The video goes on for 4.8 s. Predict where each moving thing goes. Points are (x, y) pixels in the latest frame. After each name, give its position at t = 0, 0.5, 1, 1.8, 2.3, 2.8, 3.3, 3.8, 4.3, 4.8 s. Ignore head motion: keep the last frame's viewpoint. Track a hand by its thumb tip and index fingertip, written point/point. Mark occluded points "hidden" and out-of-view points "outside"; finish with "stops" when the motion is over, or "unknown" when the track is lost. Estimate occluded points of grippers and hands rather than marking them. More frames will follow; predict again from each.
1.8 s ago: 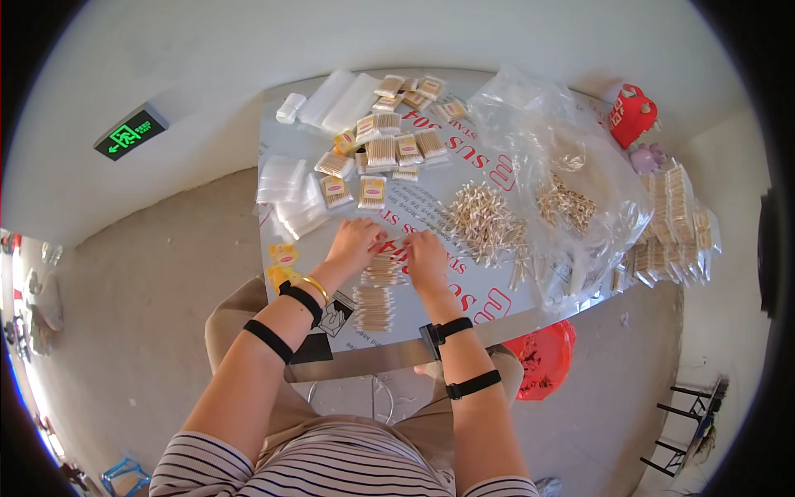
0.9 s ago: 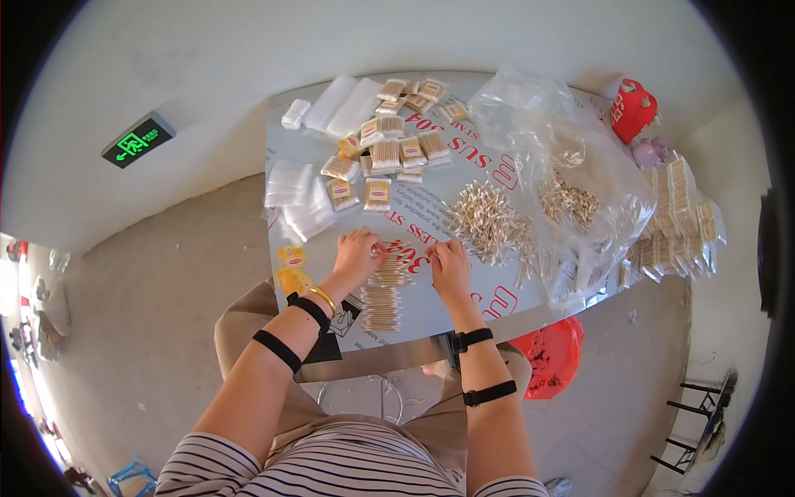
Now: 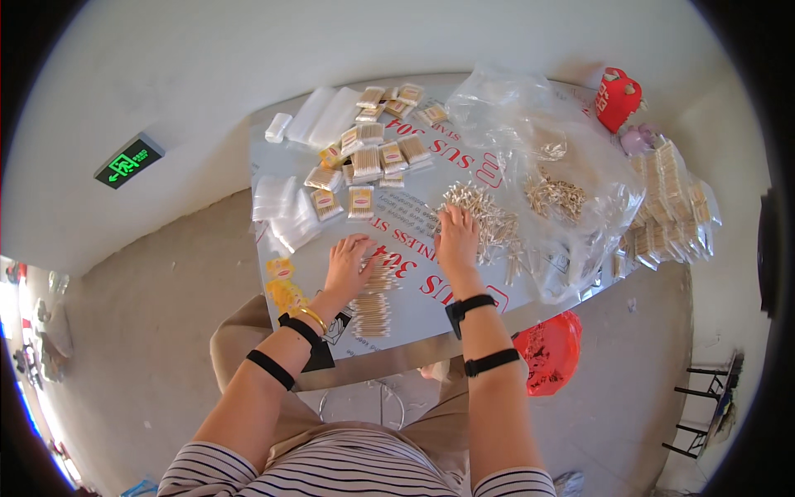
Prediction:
left hand: (372, 263)/(372, 247) (372, 285)/(360, 250) unknown
right hand: (439, 228)/(439, 215) (386, 238)/(385, 234) (432, 264)/(430, 255) (400, 231)/(400, 230) (435, 240)/(431, 237) (441, 280)/(437, 276) (431, 230)/(433, 221) (428, 217)/(428, 213) (382, 243)/(381, 238) (392, 246)/(392, 242)

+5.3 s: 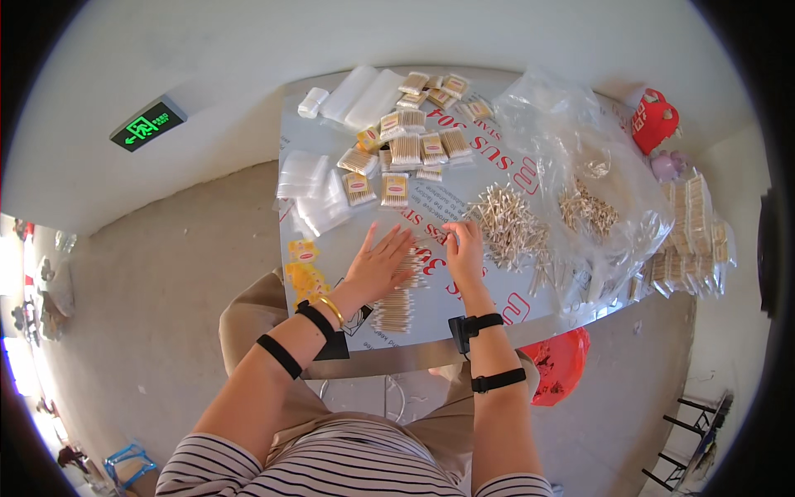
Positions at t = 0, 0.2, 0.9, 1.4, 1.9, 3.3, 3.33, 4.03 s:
left hand: (412, 274)/(410, 236) (397, 272)/(392, 233) (395, 270)/(371, 230) (401, 282)/(381, 239) (402, 281)/(382, 236) unknown
right hand: (448, 236)/(447, 228) (444, 239)/(441, 231) (404, 249)/(403, 221) (418, 262)/(423, 234) (420, 270)/(428, 241) (442, 281)/(450, 258) stops

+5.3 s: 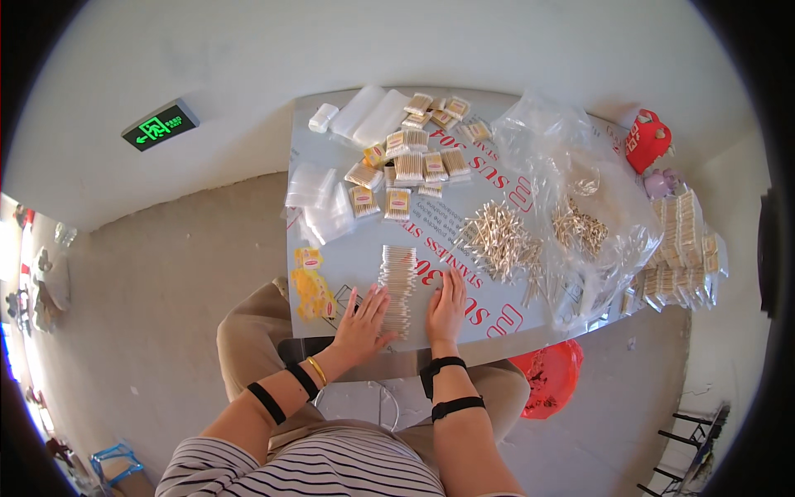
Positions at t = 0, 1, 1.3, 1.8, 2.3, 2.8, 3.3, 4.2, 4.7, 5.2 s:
single cotton swab: hidden hidden hidden hidden hidden hidden (454, 240) (405, 341) (392, 329) (395, 357)
left hand: (395, 335)/(385, 298) (393, 332)/(391, 299) (397, 330)/(394, 292) (420, 294)/(408, 254) (422, 293)/(406, 251) (382, 277)/(371, 243) (385, 278)/(376, 245) (392, 337)/(400, 329) (366, 315)/(384, 316) (385, 363)/(377, 364)
right hand: (439, 292)/(447, 272) (438, 292)/(447, 272) (439, 292)/(448, 271) (438, 293)/(447, 272) (438, 293)/(447, 272) (462, 256)/(463, 244) (460, 254)/(459, 250) (419, 346)/(414, 339) (401, 340)/(393, 329) (403, 357)/(410, 352)

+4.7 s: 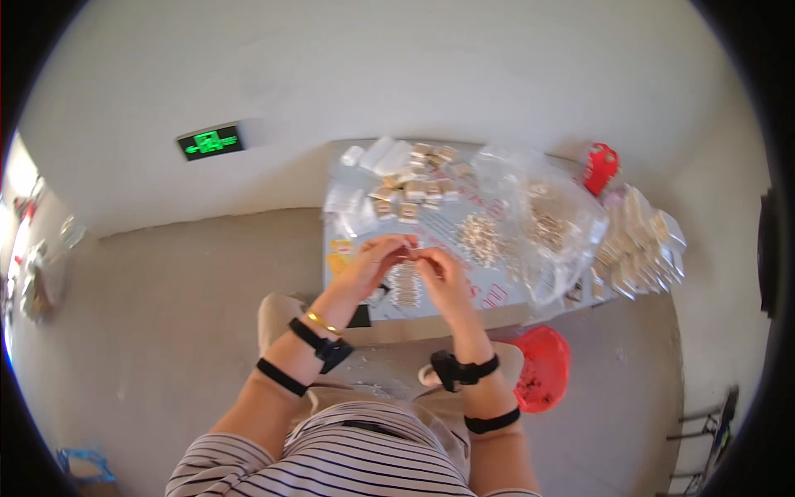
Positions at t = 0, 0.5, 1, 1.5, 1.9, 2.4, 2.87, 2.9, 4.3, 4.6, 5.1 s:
single cotton swab: (411, 255) (414, 274) (501, 290) (476, 300) (429, 311) (414, 314) (427, 324) (430, 321) hidden hidden hidden
left hand: (396, 241)/(406, 245) (409, 273)/(404, 269) (448, 311)/(447, 311) (451, 291)/(456, 295) (419, 304)/(422, 301) (403, 316)/(404, 312) (399, 336)/(394, 319) (397, 337)/(391, 321) (407, 258)/(401, 243) (410, 272)/(403, 253) (415, 276)/(408, 248)
right hand: (417, 263)/(411, 258) (418, 283)/(423, 279) (500, 297)/(501, 293) (482, 308)/(475, 305) (441, 317)/(434, 315) (422, 316)/(421, 316) (430, 325)/(429, 323) (433, 324)/(432, 322) (455, 244)/(449, 235) (437, 240)/(437, 238) (428, 246)/(428, 242)

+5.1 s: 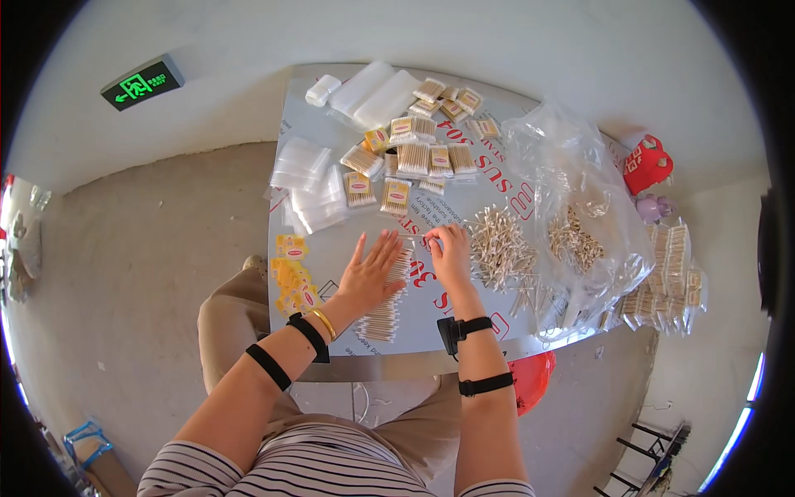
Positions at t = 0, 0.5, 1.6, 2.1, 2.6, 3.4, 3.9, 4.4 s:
left hand: (403, 284)/(398, 242) (406, 280)/(396, 238) (393, 259)/(381, 222) (382, 262)/(374, 225) (411, 263)/(409, 233) (399, 281)/(396, 242) (408, 272)/(399, 232) (397, 276)/(397, 235)
right hand: (428, 241)/(428, 237) (425, 263)/(431, 262) (424, 244)/(421, 237) (416, 239)/(417, 237) (546, 356)/(553, 351) (434, 238)/(433, 237) (444, 238)/(440, 227) (411, 230)/(410, 228)

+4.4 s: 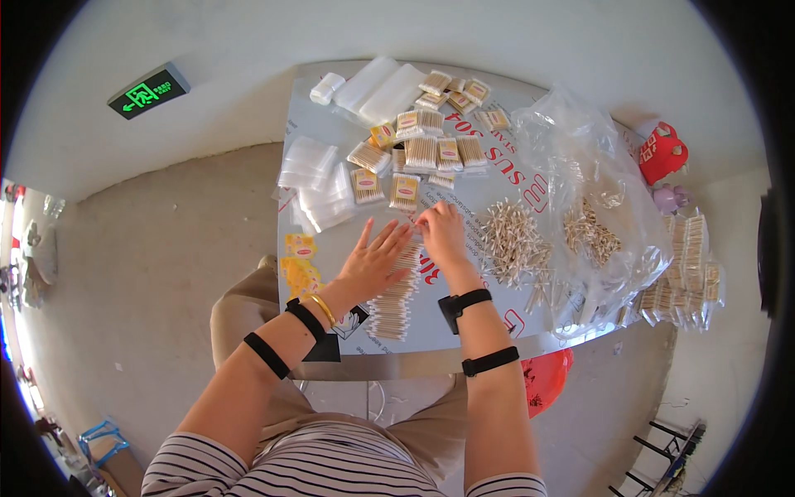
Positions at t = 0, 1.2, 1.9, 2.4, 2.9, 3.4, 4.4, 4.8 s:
left hand: (409, 273)/(408, 232) (400, 269)/(384, 223) (390, 267)/(382, 228) (415, 285)/(409, 239) unknown
right hand: (423, 226)/(422, 224) (405, 249)/(415, 216) (385, 266)/(406, 230) (434, 283)/(458, 255) (424, 288)/(447, 264) (421, 284)/(443, 259) (390, 342)/(390, 324) (395, 337)/(394, 321)

